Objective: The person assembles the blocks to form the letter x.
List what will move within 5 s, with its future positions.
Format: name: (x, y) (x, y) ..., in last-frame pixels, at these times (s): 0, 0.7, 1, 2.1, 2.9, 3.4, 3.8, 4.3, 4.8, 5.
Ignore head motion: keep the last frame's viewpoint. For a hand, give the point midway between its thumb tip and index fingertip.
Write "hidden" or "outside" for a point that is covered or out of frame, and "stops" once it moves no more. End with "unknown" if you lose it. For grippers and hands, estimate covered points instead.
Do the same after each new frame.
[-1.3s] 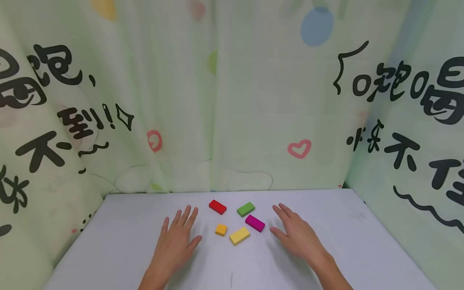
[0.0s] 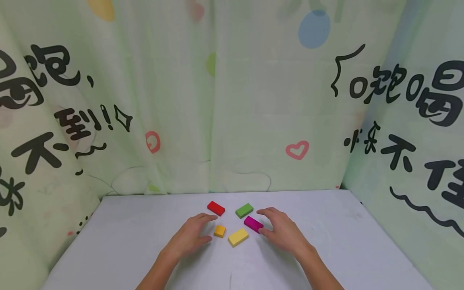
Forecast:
small orange square block: (220, 230) (220, 230) (220, 230) (220, 231) (219, 232) (219, 233) (218, 235) (218, 236) (220, 239) (221, 241)
left hand: (221, 228) (229, 227) (229, 227) (230, 230) (229, 231) (229, 232) (228, 233) (229, 235) (231, 238) (232, 240)

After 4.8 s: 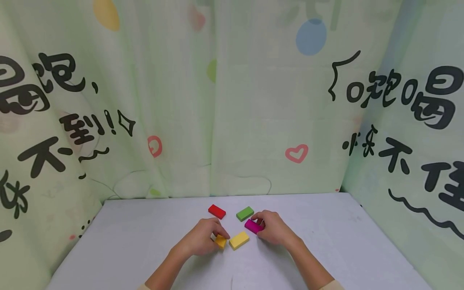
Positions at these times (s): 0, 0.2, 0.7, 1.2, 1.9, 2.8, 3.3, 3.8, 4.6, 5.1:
small orange square block: (220, 242) (222, 244) (228, 250) (235, 256) (241, 264) stops
left hand: (231, 241) (233, 243) (240, 249) (246, 255) (252, 262) (253, 265) (250, 265) (244, 268) (245, 280) (246, 284)

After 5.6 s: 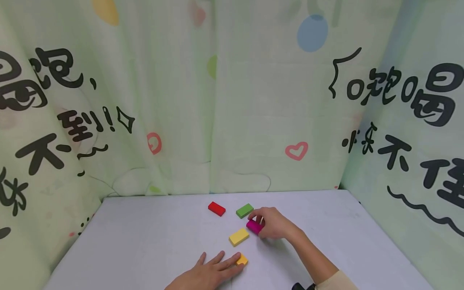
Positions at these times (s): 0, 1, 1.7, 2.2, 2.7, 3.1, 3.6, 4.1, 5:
magenta rectangular block: (255, 227) (258, 236) (256, 246) (256, 252) (258, 260) (260, 263) (257, 267) (255, 271) (254, 273)
right hand: (259, 226) (261, 235) (259, 245) (259, 251) (261, 259) (263, 262) (261, 266) (258, 269) (256, 272)

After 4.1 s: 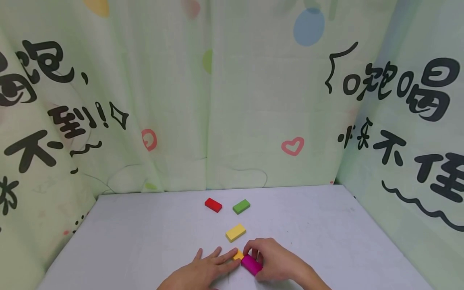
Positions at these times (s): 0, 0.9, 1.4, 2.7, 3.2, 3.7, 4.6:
left hand: (242, 279) (242, 279) (242, 279) (243, 278) (238, 275) (234, 268) (228, 249)

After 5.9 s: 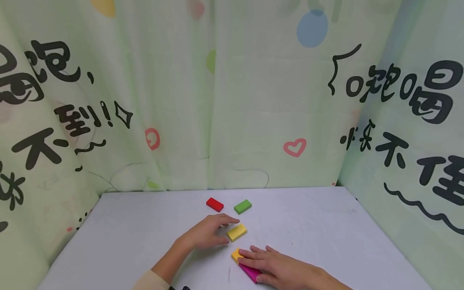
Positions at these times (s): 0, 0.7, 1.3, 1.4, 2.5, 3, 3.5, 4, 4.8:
pale yellow rectangular block: (237, 232) (237, 232) (238, 231) (238, 231) (238, 231) (235, 231) (230, 233) (228, 237) (224, 244)
left hand: (241, 229) (247, 230) (248, 231) (248, 231) (248, 232) (245, 233) (241, 234) (239, 237) (235, 244)

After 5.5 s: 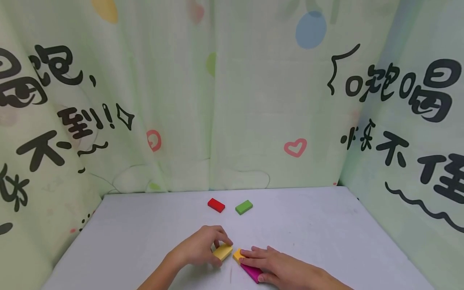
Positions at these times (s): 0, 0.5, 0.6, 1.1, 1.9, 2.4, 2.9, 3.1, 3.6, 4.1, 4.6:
pale yellow rectangular block: (223, 252) (224, 258) (223, 259) (224, 265) (222, 269) (224, 269) (227, 268) stops
left hand: (235, 252) (236, 259) (236, 260) (237, 267) (233, 269) (232, 270) (235, 270) (236, 269) (236, 269) (236, 269) (236, 261)

